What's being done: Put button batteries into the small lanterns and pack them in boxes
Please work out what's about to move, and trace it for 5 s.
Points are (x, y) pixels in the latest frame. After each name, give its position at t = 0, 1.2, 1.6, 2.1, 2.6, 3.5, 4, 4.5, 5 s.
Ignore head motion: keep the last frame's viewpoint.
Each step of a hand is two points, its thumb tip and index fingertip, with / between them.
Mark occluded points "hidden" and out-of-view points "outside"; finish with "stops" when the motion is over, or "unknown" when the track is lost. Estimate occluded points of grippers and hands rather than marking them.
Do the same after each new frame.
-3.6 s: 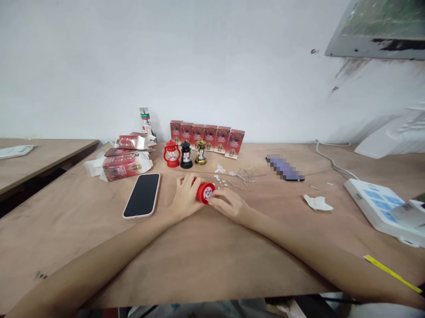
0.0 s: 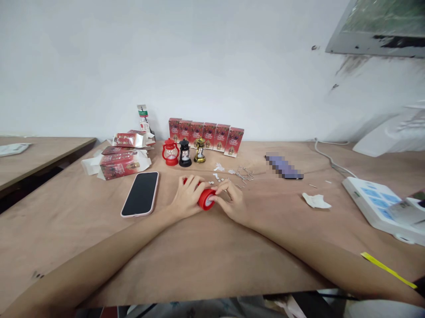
small red lantern: (205, 197) (203, 195) (205, 185) (204, 186) (197, 180) (198, 182) (191, 176) stops
left hand: (208, 200)/(208, 189) (206, 197)/(206, 188) (211, 196)/(204, 175) (210, 195)/(204, 176) (200, 187)/(196, 174) (200, 188)/(198, 175) (198, 181)/(189, 169) stops
right hand: (211, 196)/(216, 196) (213, 197)/(209, 196) (218, 185)/(215, 185) (217, 185)/(216, 188) (225, 166)/(222, 167) (215, 174)/(214, 176) (197, 160)/(197, 164) (192, 171)/(190, 173) (195, 175)/(192, 177)

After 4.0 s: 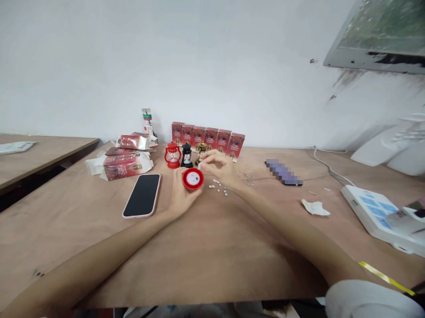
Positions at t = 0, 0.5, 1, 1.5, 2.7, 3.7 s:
small red lantern: (193, 179) (190, 178) (190, 178) (192, 180) (198, 181) (202, 186)
left hand: (200, 184)/(192, 172) (198, 182)/(191, 172) (197, 184)/(190, 172) (197, 185)/(191, 174) (205, 188)/(198, 173) (206, 191)/(203, 174)
right hand: (200, 163)/(200, 167) (194, 174)/(192, 176) (197, 178)/(195, 180) (197, 181)/(196, 184) (218, 158)/(217, 157) (241, 186)/(245, 182)

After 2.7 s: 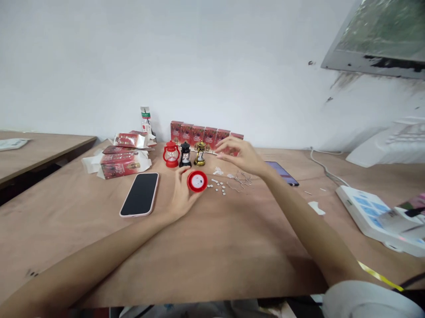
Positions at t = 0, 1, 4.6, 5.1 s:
left hand: (203, 188)/(197, 172) (204, 190)/(202, 173) (194, 181)/(185, 175) (202, 188)/(191, 172)
right hand: (217, 157)/(215, 156) (239, 186)/(243, 182) (215, 188)/(212, 176) (214, 169)/(207, 170)

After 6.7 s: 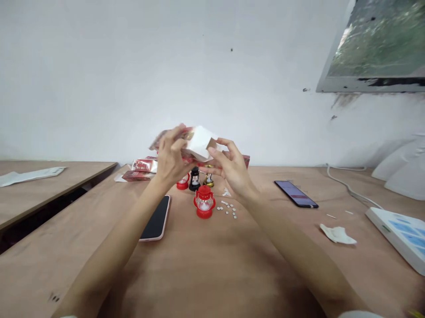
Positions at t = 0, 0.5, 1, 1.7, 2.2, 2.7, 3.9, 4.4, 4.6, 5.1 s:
small red lantern: (205, 202) (205, 202) (205, 202) (205, 202) (205, 202) (205, 202) (205, 202) (200, 200) (210, 177) (215, 170)
red printed cardboard box: (191, 145) (202, 158) (199, 159) (199, 162) (199, 167) (200, 168) (177, 161) (188, 166) (194, 164) (207, 193)
left hand: (201, 161)/(190, 141) (199, 172)/(202, 155) (199, 175)/(198, 151) (203, 168)/(199, 146) (205, 171)/(203, 158) (208, 175)/(205, 162) (183, 156)/(172, 139) (192, 168)/(177, 149) (199, 181)/(187, 159) (211, 194)/(200, 171)
right hand: (209, 148)/(212, 140) (215, 153)/(212, 150) (213, 165)/(210, 149) (218, 145)/(209, 149) (208, 158)/(209, 157) (203, 167)/(208, 155) (189, 187)/(188, 167) (204, 204)/(194, 192) (212, 187)/(209, 164) (212, 179)/(216, 157)

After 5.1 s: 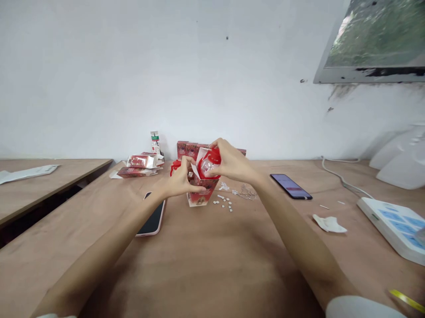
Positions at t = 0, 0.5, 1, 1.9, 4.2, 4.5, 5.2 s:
small red lantern: (209, 164) (206, 178) (202, 187) hidden hidden hidden hidden
small gold lantern: hidden hidden hidden hidden (210, 164) (235, 163) (193, 198)
red printed cardboard box: (201, 188) (204, 195) (201, 197) (204, 194) (251, 163) stops
left hand: (206, 189)/(195, 166) (207, 196)/(210, 170) (197, 199)/(212, 168) (207, 200)/(194, 173) unknown
right hand: (207, 174)/(210, 152) (206, 182)/(208, 183) (213, 167)/(203, 157) (207, 181)/(196, 174) (220, 163)/(216, 165) (224, 169)/(234, 165) (216, 204)/(211, 203)

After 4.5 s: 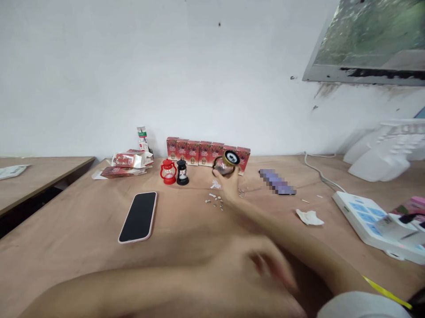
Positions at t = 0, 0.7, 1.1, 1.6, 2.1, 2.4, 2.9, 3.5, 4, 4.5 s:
small gold lantern: (226, 163) (185, 200) (192, 206) (194, 207) (195, 207) (196, 208) (194, 206) (191, 203) (193, 205) (200, 214)
left hand: outside/(298, 292) (196, 202)/(187, 192) (194, 207)/(195, 199) (192, 210)/(196, 201) (191, 209)/(197, 201) (191, 210)/(197, 201) (193, 208)/(196, 201) (194, 206)/(194, 195) (193, 209)/(196, 198) (198, 214)/(205, 206)
right hand: (216, 169)/(225, 164) (208, 204)/(203, 202) (209, 204)/(205, 208) (212, 196)/(209, 199) (204, 211)/(198, 212) (203, 214)/(194, 215) (205, 212)/(199, 211) (213, 205)/(210, 204) (214, 213)/(213, 214) (205, 219)/(205, 223)

